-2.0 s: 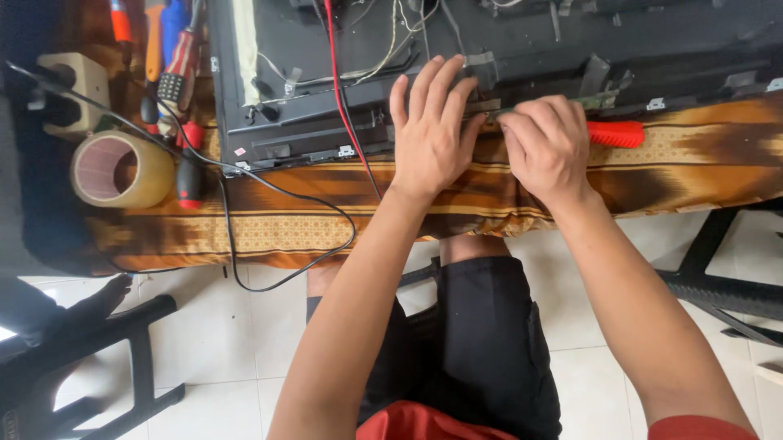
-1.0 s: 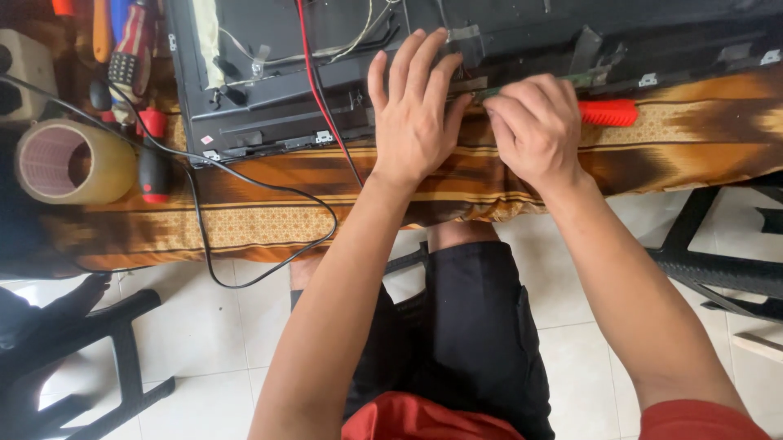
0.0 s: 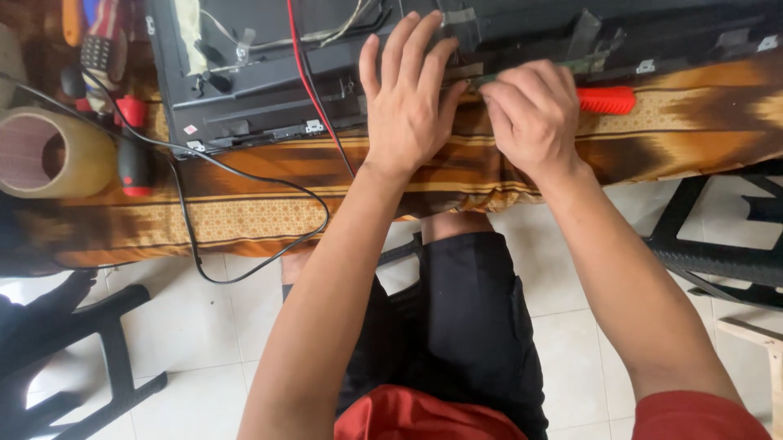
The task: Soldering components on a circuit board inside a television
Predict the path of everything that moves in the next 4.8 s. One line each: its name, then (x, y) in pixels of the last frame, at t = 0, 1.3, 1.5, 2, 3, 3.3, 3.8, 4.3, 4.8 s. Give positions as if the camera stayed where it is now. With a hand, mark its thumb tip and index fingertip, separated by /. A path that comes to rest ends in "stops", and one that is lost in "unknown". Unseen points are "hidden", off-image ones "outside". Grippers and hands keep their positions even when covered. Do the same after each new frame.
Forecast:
red utility knife: (586, 99) (586, 100) (588, 96) (660, 86) (596, 111) (598, 106) (672, 123) (712, 106) (712, 106)
orange soldering iron: hidden hidden hidden hidden outside outside outside (551, 73) (609, 45)
left hand: (462, 80)/(451, 43) (461, 77)/(451, 42) (463, 77)/(452, 41) (476, 89)/(444, 42) outside outside outside (541, 153)/(508, 124) outside
right hand: (489, 86)/(486, 90) (485, 86)/(484, 92) (487, 87)/(482, 94) (557, 56)/(574, 43) (582, 77)/(592, 54) (585, 70)/(599, 47) (566, 76)/(565, 63) (507, 130)/(506, 90) (551, 105)/(563, 66)

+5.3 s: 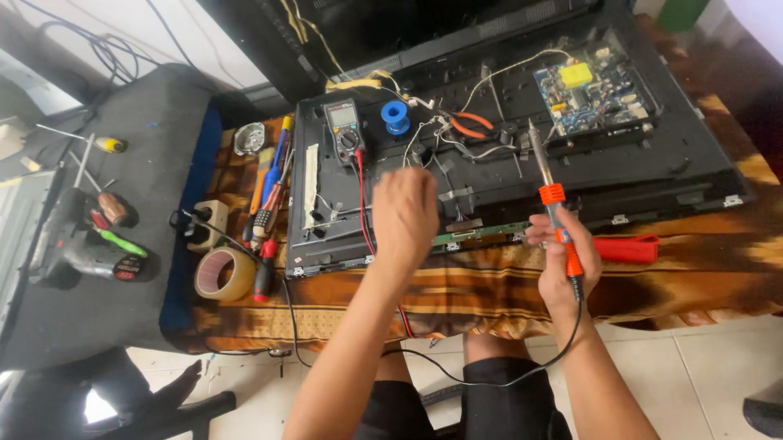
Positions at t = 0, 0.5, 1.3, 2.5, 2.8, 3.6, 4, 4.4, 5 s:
orange soldering iron: (554, 205) (515, 244) (584, 247) (574, 245) stops
left hand: (433, 183)/(429, 183) (485, 288)/(481, 282) (450, 253)/(449, 254) stops
right hand: (557, 244)/(556, 208) (502, 270)/(501, 262) (618, 240)/(602, 248) (605, 237)/(594, 248) stops

